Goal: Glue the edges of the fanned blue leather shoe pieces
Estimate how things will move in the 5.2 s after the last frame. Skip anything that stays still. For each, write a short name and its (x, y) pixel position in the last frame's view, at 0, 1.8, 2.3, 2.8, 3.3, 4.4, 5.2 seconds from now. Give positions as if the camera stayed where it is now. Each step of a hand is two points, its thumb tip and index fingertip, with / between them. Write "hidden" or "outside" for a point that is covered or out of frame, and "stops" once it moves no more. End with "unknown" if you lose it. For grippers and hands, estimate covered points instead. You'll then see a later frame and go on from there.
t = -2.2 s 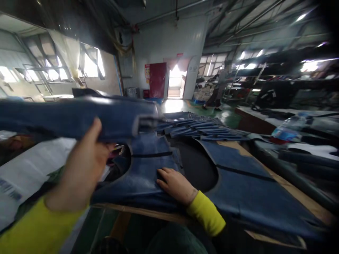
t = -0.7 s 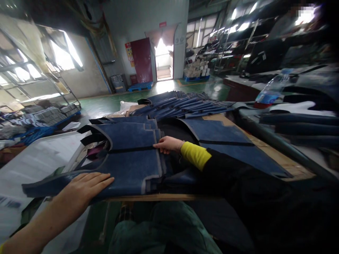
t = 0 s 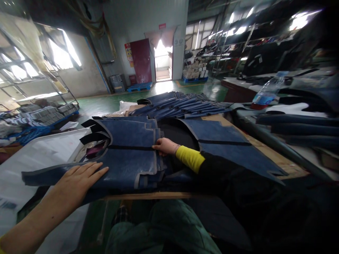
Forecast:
stack of blue leather pieces: (126, 155) (129, 163) stops
blue leather piece with black stripe: hidden (125, 142) (133, 145) (176, 102) (219, 148) (219, 147) (214, 149)
blue leather piece with black stripe: hidden hidden hidden hidden (147, 133) (147, 133) (140, 135)
right hand: (152, 147)/(157, 149) (149, 142)/(154, 139) (155, 144)/(155, 143) (192, 100)/(185, 92) (241, 145)/(236, 142) (247, 145)/(245, 149) (238, 152)/(233, 145)

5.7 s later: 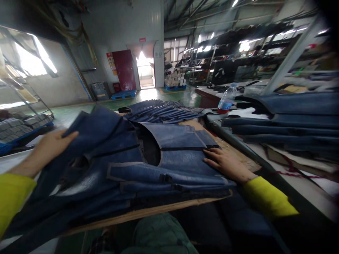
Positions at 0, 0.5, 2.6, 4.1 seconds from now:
blue leather piece with black stripe: (95, 138) (165, 115) (178, 157) hidden
blue leather piece with black stripe: hidden hidden (153, 125) (163, 151)
left hand: (80, 132)/(76, 136) (172, 158)/(180, 153) (143, 145)/(157, 139) (112, 163)/(114, 149)
right hand: (204, 159)/(202, 151) (205, 159)/(202, 151) (201, 165)/(198, 152) (189, 166)/(184, 152)

